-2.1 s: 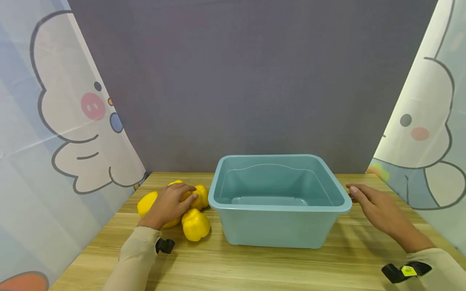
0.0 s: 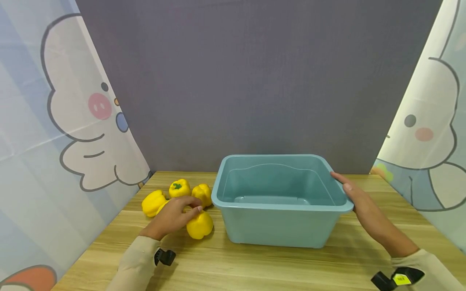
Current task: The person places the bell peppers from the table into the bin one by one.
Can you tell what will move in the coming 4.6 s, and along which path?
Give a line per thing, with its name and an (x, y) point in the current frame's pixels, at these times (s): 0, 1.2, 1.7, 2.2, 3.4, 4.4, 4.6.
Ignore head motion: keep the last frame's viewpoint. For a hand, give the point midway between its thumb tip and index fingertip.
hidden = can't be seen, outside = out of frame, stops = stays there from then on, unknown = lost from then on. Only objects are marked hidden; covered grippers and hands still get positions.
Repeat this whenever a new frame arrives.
yellow bell pepper: (199, 225) (201, 224) (200, 224) (200, 219) (197, 202) (197, 195) (196, 194)
left hand: (199, 210) (203, 221) (203, 222) (202, 218) (197, 201) (194, 196) (193, 195)

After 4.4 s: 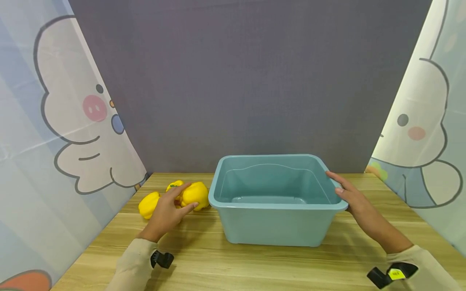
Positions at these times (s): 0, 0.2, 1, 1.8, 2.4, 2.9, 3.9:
yellow bell pepper: (194, 196) (194, 195) (192, 191) (191, 190) (190, 188) (190, 186) (202, 167)
left hand: (191, 197) (190, 196) (188, 193) (185, 191) (183, 190) (184, 187) (192, 166)

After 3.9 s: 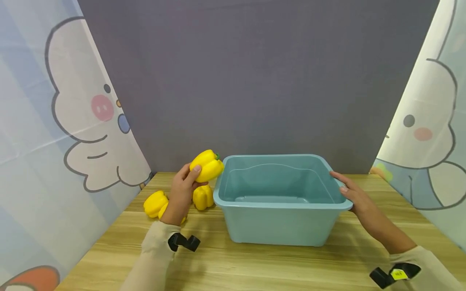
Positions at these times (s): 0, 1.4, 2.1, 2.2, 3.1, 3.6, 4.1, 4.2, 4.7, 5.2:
yellow bell pepper: (207, 166) (216, 165) (222, 164) (222, 163) (226, 163) (231, 165) (237, 162) (238, 162) (245, 166) (256, 161)
left hand: (198, 165) (208, 164) (216, 162) (217, 161) (223, 160) (227, 162) (234, 157) (235, 157) (243, 162) (255, 157)

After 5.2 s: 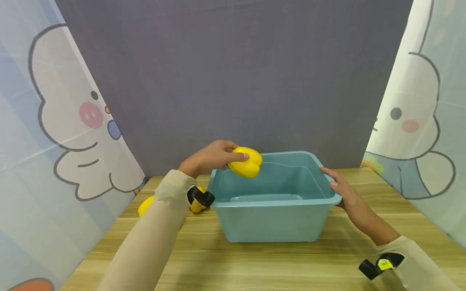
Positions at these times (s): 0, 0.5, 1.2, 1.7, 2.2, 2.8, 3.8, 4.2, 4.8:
yellow bell pepper: (245, 162) (256, 159) (269, 157) (274, 161) (275, 164) (277, 165) (275, 168) (272, 193) (272, 193)
left hand: (245, 157) (254, 154) (265, 152) (268, 156) stops

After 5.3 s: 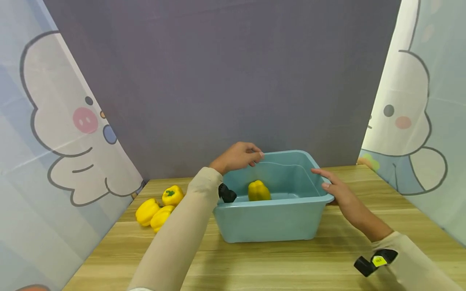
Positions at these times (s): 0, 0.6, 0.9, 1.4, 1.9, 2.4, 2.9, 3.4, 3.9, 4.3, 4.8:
left hand: (263, 157) (260, 147) (257, 148) (246, 151) (233, 153) (216, 158) (202, 168) (195, 176) (191, 181) (182, 187) (184, 191)

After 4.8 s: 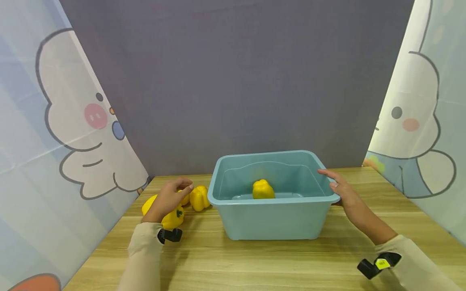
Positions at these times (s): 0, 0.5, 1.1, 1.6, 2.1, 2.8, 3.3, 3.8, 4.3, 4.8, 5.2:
yellow bell pepper: (199, 198) (199, 198) (202, 199) (203, 199) (205, 201) (206, 203) (207, 204) (206, 203) (205, 199) (204, 195) (203, 193)
left hand: (190, 187) (198, 194) (199, 195) (201, 196) (201, 198) (203, 200) (203, 201) (202, 200) (200, 196) (199, 193) (198, 189)

